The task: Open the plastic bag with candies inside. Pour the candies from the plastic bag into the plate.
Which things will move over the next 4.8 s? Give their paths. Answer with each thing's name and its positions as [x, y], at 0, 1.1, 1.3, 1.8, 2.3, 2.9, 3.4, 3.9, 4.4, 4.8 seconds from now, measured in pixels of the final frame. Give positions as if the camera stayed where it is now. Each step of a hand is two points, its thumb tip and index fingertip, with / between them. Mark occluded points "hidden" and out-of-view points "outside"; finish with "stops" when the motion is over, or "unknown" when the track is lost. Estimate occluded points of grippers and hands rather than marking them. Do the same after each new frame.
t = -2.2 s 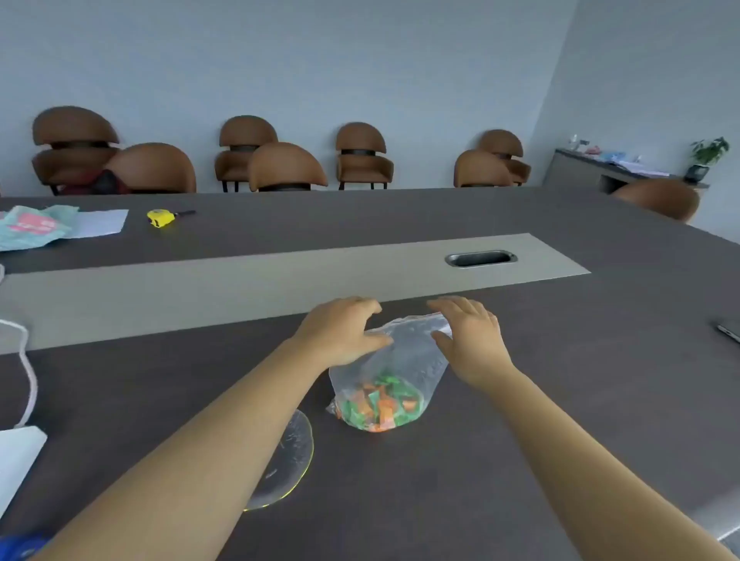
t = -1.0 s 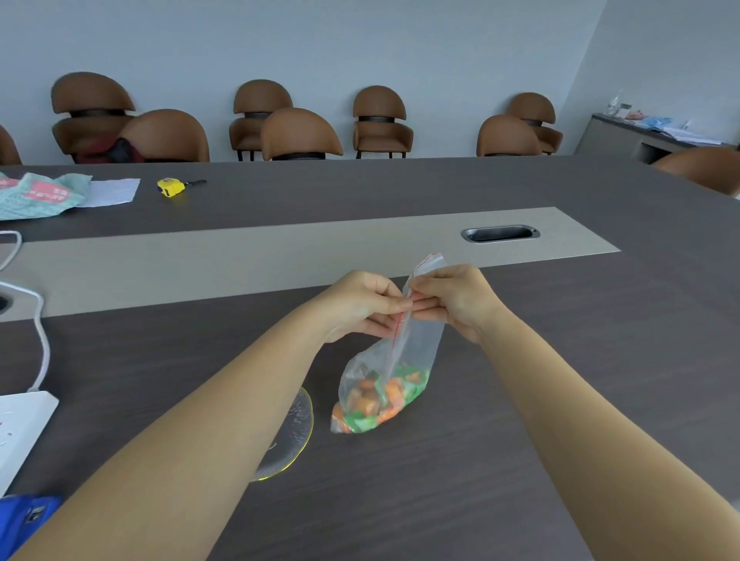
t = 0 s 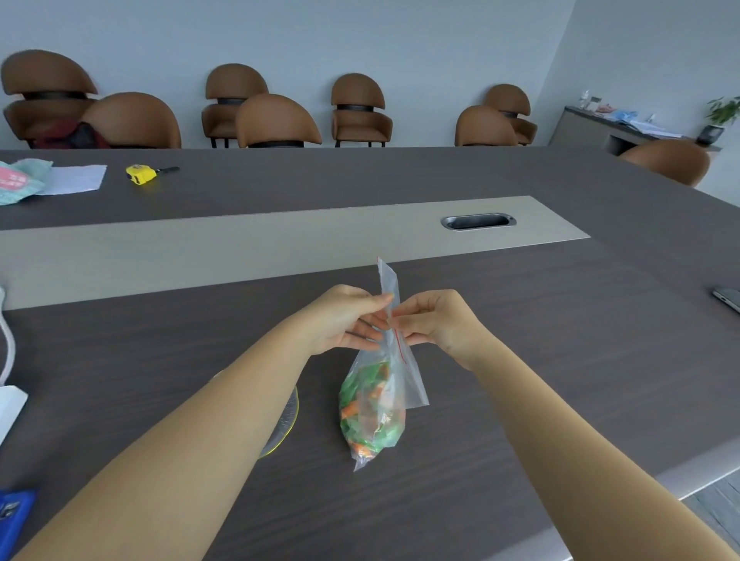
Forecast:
clear plastic zip bag: [382, 372] [385, 372] [382, 373] [382, 372] [380, 341] [352, 323] [347, 315] [344, 315] [304, 392] [243, 460]
pile of green and orange candies: [371, 411] [371, 410] [372, 410] [372, 409] [374, 397] [349, 374] [354, 369] [354, 369] [310, 454] [245, 524]
left hand: [393, 296]/[390, 317] [391, 308]/[395, 312] [401, 306]/[398, 316] [387, 306]/[391, 310] [313, 260]/[319, 260] [357, 322]/[335, 293] [299, 280]/[306, 287] [336, 342]/[338, 350] [267, 383]/[276, 396] [205, 452]/[210, 461]
right hand: [387, 324]/[388, 323] [397, 318]/[396, 323] [394, 315]/[392, 319] [397, 311]/[392, 317] [454, 279]/[457, 281] [393, 271]/[386, 274] [375, 304]/[390, 283] [367, 307]/[366, 318] [324, 349]/[330, 366] [261, 414]/[262, 431]

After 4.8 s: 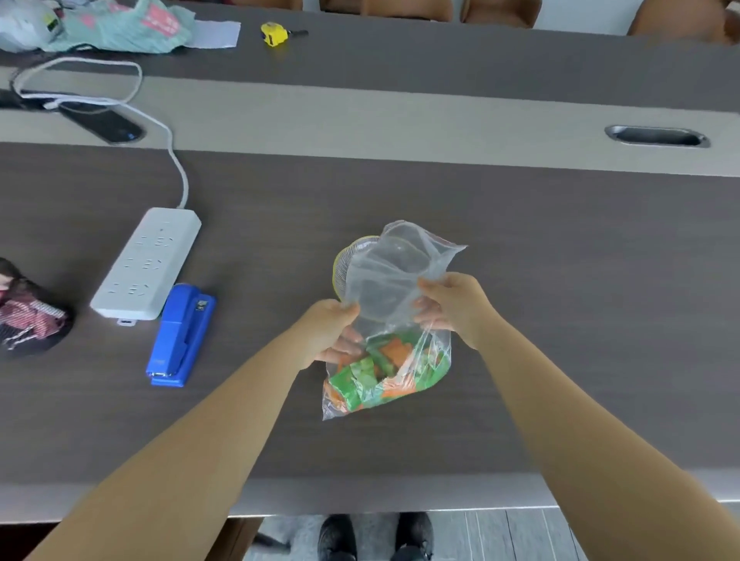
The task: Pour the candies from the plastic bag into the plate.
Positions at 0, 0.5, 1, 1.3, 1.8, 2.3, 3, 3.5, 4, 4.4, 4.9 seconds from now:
clear plastic zip bag: [391, 317] [388, 314] [389, 307] [393, 296] [396, 281] [394, 276] [398, 270] [395, 269] [390, 253] [391, 237] [385, 233]
pile of green and orange candies: [386, 370] [378, 365] [387, 351] [395, 336] [398, 309] [398, 298] [394, 291] [392, 293] [389, 282] [385, 274] [380, 282]
left hand: [361, 300]/[360, 310] [350, 303]/[348, 320] [358, 380]/[355, 366] [358, 333]/[368, 327] [356, 308]/[366, 292] [350, 274]/[359, 276] [350, 279]/[353, 280] [348, 268]/[351, 266] [347, 239]/[348, 230] [345, 200]/[341, 202] [342, 178]/[338, 184]
right hand: [415, 279]/[416, 294] [414, 358]/[412, 340] [421, 333]/[422, 344] [424, 309]/[417, 328] [427, 291]/[415, 295] [433, 285]/[423, 288] [447, 282]/[437, 294] [435, 277]/[439, 273] [437, 254]/[433, 255] [441, 222]/[434, 229] [439, 203]/[440, 207]

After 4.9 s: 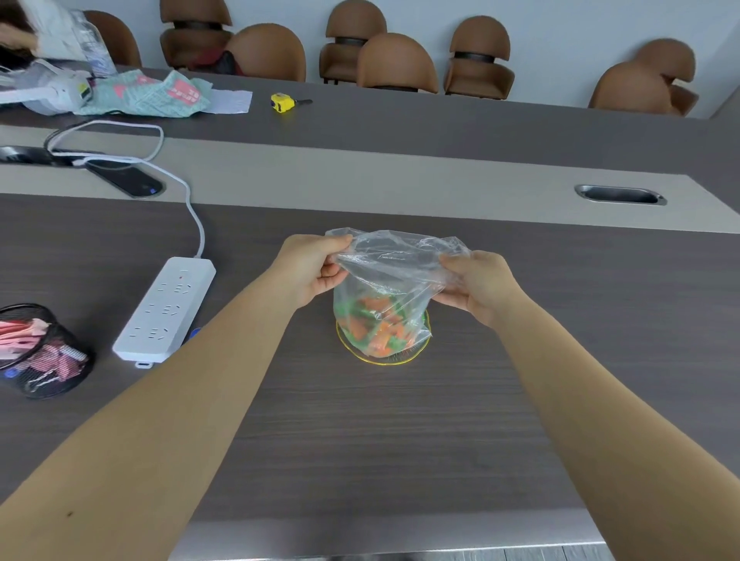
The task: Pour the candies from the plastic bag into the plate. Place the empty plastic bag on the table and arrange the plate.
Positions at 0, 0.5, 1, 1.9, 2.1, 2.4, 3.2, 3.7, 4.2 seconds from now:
clear plastic zip bag: [388, 283] [397, 272] [412, 246] [536, 324] [544, 325] stops
pile of green and orange candies: [380, 325] [382, 329] [383, 328] [383, 328] [383, 328] [383, 328] [383, 328] [383, 297] [380, 208]
gold-rimmed glass plate: [383, 324] [383, 324] [383, 324] [383, 324] [383, 324] [383, 324] [384, 323] [384, 297] [380, 210]
orange wrapped candy: hidden hidden [428, 364] [428, 364] [428, 364] [428, 364] [413, 323] [411, 293] [401, 204]
left hand: [353, 238]/[350, 244] [367, 211]/[366, 215] [374, 202]/[364, 210] [533, 391]/[513, 345] [505, 370]/[487, 327] [400, 365]/[373, 313] [375, 362]/[350, 303] [377, 315]/[362, 283] [383, 217]/[368, 208]
right hand: [435, 259]/[436, 263] [457, 232]/[468, 242] [474, 224]/[490, 229] [583, 371]/[591, 340] [574, 354]/[570, 321] [461, 369]/[459, 344] [419, 320]/[425, 298] [416, 291]/[416, 295] [407, 204]/[408, 208]

